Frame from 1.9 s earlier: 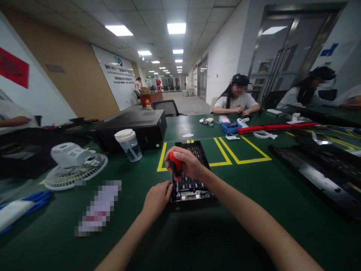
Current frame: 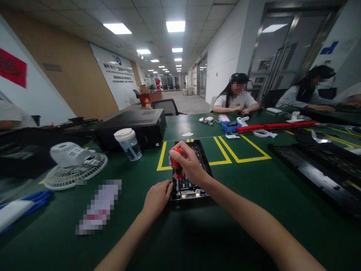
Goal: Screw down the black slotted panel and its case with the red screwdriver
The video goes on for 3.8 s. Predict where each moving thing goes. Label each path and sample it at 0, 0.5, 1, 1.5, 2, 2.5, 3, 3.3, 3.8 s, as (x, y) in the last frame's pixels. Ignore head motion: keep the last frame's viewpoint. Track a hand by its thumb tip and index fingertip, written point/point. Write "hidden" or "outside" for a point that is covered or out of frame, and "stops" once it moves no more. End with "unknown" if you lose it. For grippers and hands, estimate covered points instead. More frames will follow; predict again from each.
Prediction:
right hand: (172, 151)/(173, 155) (171, 153)/(176, 155) (174, 154)/(182, 154) (176, 153)/(184, 153) (171, 155)/(174, 154) (174, 149)/(167, 160) (175, 151)/(173, 161) stops

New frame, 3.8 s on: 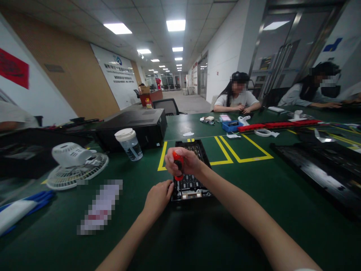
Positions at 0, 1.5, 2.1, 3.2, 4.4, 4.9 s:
right hand: (178, 153)/(174, 162) (175, 152)/(170, 158) (170, 156)/(167, 159) (177, 155)/(171, 163) (174, 155)/(167, 159) (169, 156)/(164, 159)

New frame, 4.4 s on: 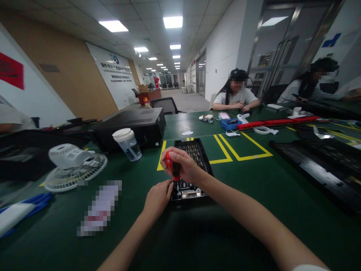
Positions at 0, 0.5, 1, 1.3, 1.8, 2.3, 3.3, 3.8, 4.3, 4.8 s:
red and black screwdriver: (175, 170) (173, 171) (171, 172) (170, 173) (170, 170) (175, 167) (181, 163) (176, 166) (176, 165) (174, 167)
right hand: (172, 155)/(165, 159) (167, 157)/(162, 160) (163, 157)/(159, 159) (160, 160)/(156, 161) (161, 154)/(158, 155) (169, 150)/(166, 150) (187, 142)/(177, 146) (173, 150)/(169, 151) (173, 147)/(172, 156) (172, 151)/(167, 159)

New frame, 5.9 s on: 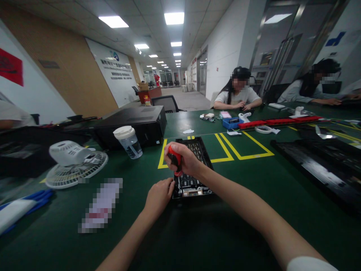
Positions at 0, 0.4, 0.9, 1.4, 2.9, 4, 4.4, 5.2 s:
right hand: (173, 146)/(167, 154) (172, 148)/(166, 154) (169, 147)/(165, 153) (168, 147)/(165, 152) (180, 142)/(173, 149) (171, 145)/(171, 157) (174, 149)/(169, 160) (173, 151)/(167, 160)

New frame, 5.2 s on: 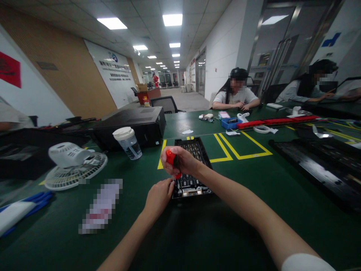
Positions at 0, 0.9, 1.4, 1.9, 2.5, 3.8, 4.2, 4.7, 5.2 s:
right hand: (172, 151)/(166, 160) (171, 149)/(165, 157) (173, 148)/(166, 154) (171, 147)/(166, 153) (174, 145)/(169, 149) (183, 143)/(172, 146) (177, 148)/(171, 150) (168, 146)/(163, 153) (168, 149)/(166, 160)

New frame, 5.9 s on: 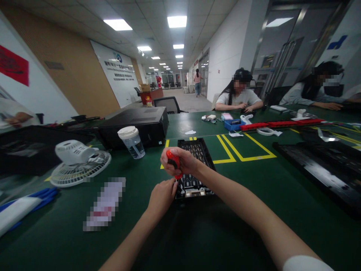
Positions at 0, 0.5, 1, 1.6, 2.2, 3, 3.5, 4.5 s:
red and black screwdriver: (177, 167) (178, 166) (179, 166) (179, 167) (179, 167) (184, 161) (181, 162) (180, 164)
right hand: (172, 151)/(168, 161) (173, 149)/(167, 157) (175, 147)/(169, 154) (174, 149)/(170, 155) (173, 148)/(170, 152) (189, 143)/(179, 147) (183, 144)/(175, 148) (178, 147)/(173, 155)

